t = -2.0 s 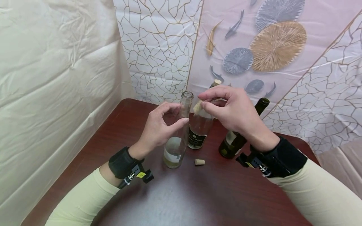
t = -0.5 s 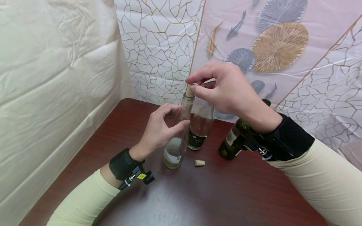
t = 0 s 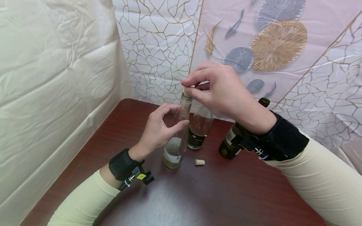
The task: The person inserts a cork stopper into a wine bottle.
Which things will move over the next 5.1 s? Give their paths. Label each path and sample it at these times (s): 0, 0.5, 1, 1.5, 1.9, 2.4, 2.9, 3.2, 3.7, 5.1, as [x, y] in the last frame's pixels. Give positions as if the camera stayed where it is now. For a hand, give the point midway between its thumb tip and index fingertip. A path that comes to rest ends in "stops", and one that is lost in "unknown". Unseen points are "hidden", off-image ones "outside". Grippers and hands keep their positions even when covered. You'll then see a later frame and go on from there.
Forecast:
clear glass bottle with white label: [179, 135] [179, 135] [178, 136] [179, 136] [179, 135] [179, 135] [179, 135] [179, 135] [180, 135] [167, 116]
tan cork stopper: [187, 92] [187, 92] [187, 92] [188, 92] [188, 91] [189, 90] [189, 91] [189, 91] [190, 91] [173, 72]
left hand: [189, 116] [189, 117] [189, 117] [189, 117] [189, 118] [189, 118] [190, 118] [189, 118] [190, 118] [179, 99]
right hand: [188, 88] [189, 89] [189, 89] [189, 88] [189, 87] [193, 83] [193, 88] [195, 87] [194, 88] [231, 100]

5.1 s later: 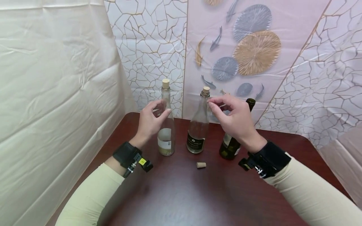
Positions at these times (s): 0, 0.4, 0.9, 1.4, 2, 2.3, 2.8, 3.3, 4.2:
tan cork stopper: [201, 165] [201, 165] [201, 165] [201, 165] [201, 165] [201, 165] [198, 164] [198, 163] [198, 153]
left hand: [172, 106] [171, 108] [155, 127] [154, 146] [152, 148] [152, 149] [152, 152] [153, 154] [175, 159]
right hand: [213, 103] [214, 110] [234, 122] [230, 149] [227, 151] [212, 153] [197, 162] [198, 163] [200, 149]

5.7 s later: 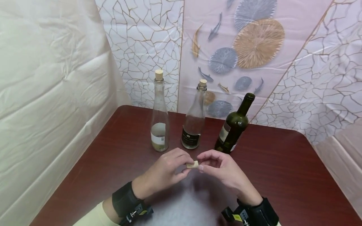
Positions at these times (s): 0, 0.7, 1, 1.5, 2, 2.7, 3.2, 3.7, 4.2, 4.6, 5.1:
tan cork stopper: [192, 165] [191, 166] [190, 166] [193, 165] [196, 161] [194, 164] [193, 166] [194, 165] [195, 167] [193, 170] [188, 179]
dark green wine bottle: [234, 126] [234, 126] [234, 126] [234, 126] [234, 126] [234, 127] [234, 127] [234, 127] [230, 127] [226, 129] [205, 134]
left hand: [195, 165] [193, 166] [193, 166] [195, 164] [210, 136] [239, 113] [247, 107] [250, 106] [245, 108] [237, 110] [218, 112]
right hand: [202, 162] [196, 164] [196, 164] [198, 162] [202, 159] [201, 163] [200, 165] [201, 164] [201, 166] [201, 168] [194, 175]

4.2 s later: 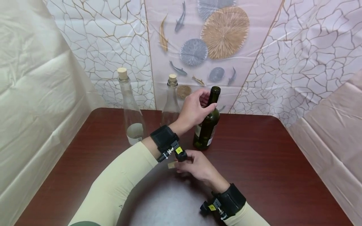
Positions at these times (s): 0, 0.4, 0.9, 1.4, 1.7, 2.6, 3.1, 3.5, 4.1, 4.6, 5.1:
tan cork stopper: [173, 165] [170, 168] [164, 179] [161, 185] [159, 188] [164, 178] [166, 163] [167, 143] [159, 122] [152, 113] [150, 116]
dark green wine bottle: [207, 121] [203, 123] [181, 131] [166, 146] [159, 151] [157, 151] stops
left hand: [217, 101] [209, 103] [189, 107] [170, 121] [164, 126] [162, 130] stops
right hand: [180, 163] [178, 165] [170, 173] [167, 179] [166, 181] [168, 171] [169, 158] [170, 137] [161, 116] [154, 107] [151, 112]

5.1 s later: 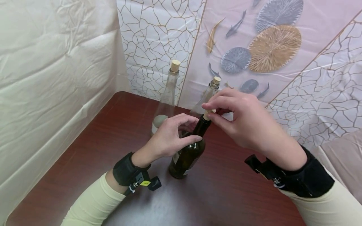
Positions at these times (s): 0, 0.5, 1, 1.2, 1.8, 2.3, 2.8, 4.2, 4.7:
tan cork stopper: [208, 115] [207, 115] [207, 115] [208, 113] [208, 113] [208, 115] [208, 115] [209, 113] [225, 108]
dark green wine bottle: [189, 149] [188, 149] [188, 149] [189, 149] [188, 150] [188, 150] [188, 150] [191, 148] [203, 144]
left hand: [204, 131] [204, 131] [203, 131] [204, 131] [204, 132] [204, 131] [204, 130] [205, 130] [218, 125]
right hand: [209, 112] [209, 113] [209, 112] [212, 106] [213, 109] [212, 112] [212, 114] [213, 112] [248, 117]

